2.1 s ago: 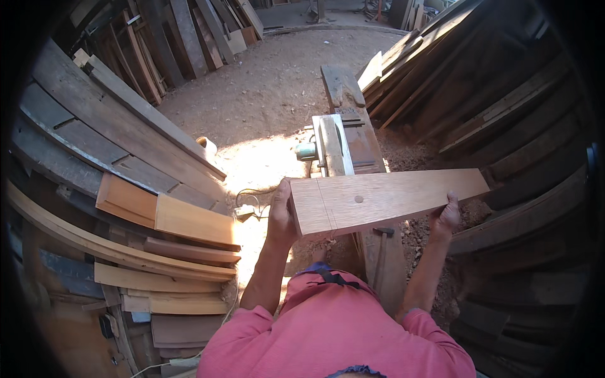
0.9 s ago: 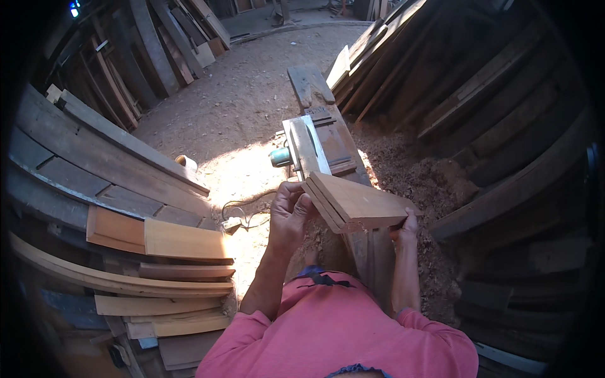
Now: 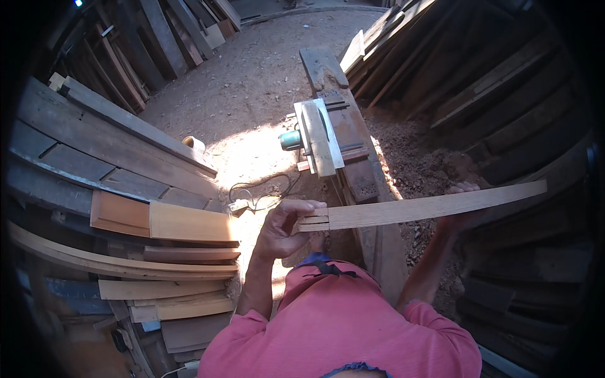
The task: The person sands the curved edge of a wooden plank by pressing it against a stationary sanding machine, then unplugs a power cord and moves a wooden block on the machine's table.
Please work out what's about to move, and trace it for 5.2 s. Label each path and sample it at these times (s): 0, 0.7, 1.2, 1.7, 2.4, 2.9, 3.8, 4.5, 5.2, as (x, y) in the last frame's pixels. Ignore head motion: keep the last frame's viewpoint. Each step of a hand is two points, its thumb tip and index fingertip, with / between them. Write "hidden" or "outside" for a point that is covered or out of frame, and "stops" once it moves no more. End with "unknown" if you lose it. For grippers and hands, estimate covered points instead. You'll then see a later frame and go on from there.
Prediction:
light wooden plank: (421, 208) (426, 201) (457, 168) (438, 171) (370, 224) (354, 212) (349, 204) (348, 200) (366, 227)
left hand: (312, 233)/(310, 211) (317, 228)/(316, 206) (349, 213)/(357, 214) (377, 242)/(380, 220) (369, 195)/(359, 195) (353, 194)/(353, 201) (347, 184)/(349, 192) (345, 179)/(348, 187) (358, 206)/(363, 209)
right hand: (490, 203)/(480, 191) (491, 208)/(481, 187) (498, 170)/(471, 136) (458, 151)/(445, 149) (386, 251)/(374, 235) (365, 243)/(360, 229) (358, 233)/(356, 221) (356, 229)/(355, 218) (382, 258)/(370, 260)

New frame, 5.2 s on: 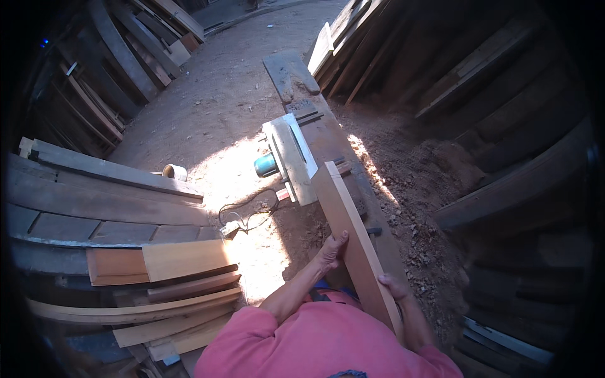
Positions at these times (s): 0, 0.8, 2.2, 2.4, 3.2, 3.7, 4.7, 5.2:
light wooden plank: (357, 248) (378, 242) (340, 233) (338, 230) (337, 227) (344, 238) (362, 249) (368, 246)
left hand: (346, 230)/(352, 229) (382, 243)/(364, 208) (337, 211)/(341, 216) (336, 208)/(340, 213) (333, 203)/(335, 207) (337, 214)/(342, 219) (350, 190)/(343, 174) (378, 251)/(379, 243)
right hand: (378, 277)/(367, 277) (384, 265)/(361, 282) (350, 269)/(350, 252) (349, 268)/(349, 251) (347, 262)/(348, 244) (359, 273)/(354, 261) (383, 270)/(361, 284) (394, 267)/(388, 265)

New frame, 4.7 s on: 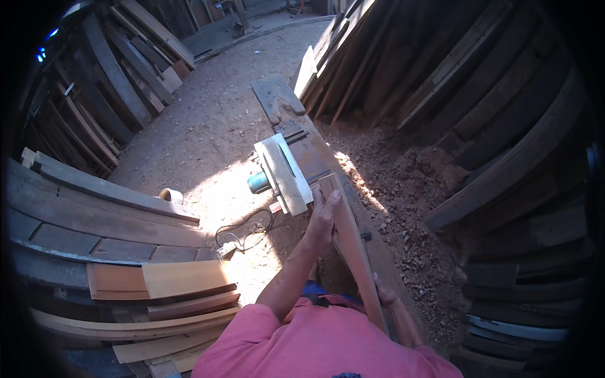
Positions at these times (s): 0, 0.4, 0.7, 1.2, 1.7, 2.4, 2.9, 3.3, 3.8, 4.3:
light wooden plank: (354, 250) (359, 249) (384, 241) (420, 236) (459, 134) (324, 82) (310, 112) (305, 114) (299, 115) (294, 111)
left hand: (336, 193)/(329, 182) (368, 249)/(370, 245) (382, 232)/(384, 225) (387, 236)/(400, 227) (407, 231)/(392, 154) (346, 83)/(281, 9) (321, 71)/(277, 1) (314, 61)/(272, 3) (307, 62)/(263, 3) (305, 65)/(262, 4)
right hand: (376, 272)/(358, 288) (387, 266)/(381, 266) (394, 300)/(375, 287) (462, 270)/(461, 248) (425, 189)/(437, 175) (305, 180)/(311, 171) (293, 175)/(299, 172) (292, 164)/(298, 168) (290, 162)/(296, 164) (289, 159)/(293, 158)

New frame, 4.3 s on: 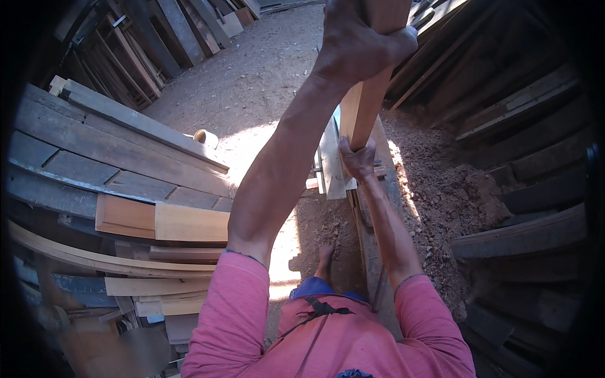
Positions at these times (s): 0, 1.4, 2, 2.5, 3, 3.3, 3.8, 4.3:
light wooden plank: (367, 87) (362, 76) (360, 74) (360, 71) (357, 69) (355, 67) (354, 64) (353, 61)
left hand: (405, 36)/outside (386, 18)/outside (389, 20)/outside (386, 14)/outside (385, 11)/outside (382, 9)/outside (376, 2)/outside (378, 1)/outside
right hand: (342, 137)/(347, 137) (339, 126)/(344, 127) (339, 124)/(344, 124) (338, 124)/(344, 122) (337, 121)/(344, 117) (336, 119)/(343, 116) (335, 115)/(343, 112) (335, 110)/(342, 107)

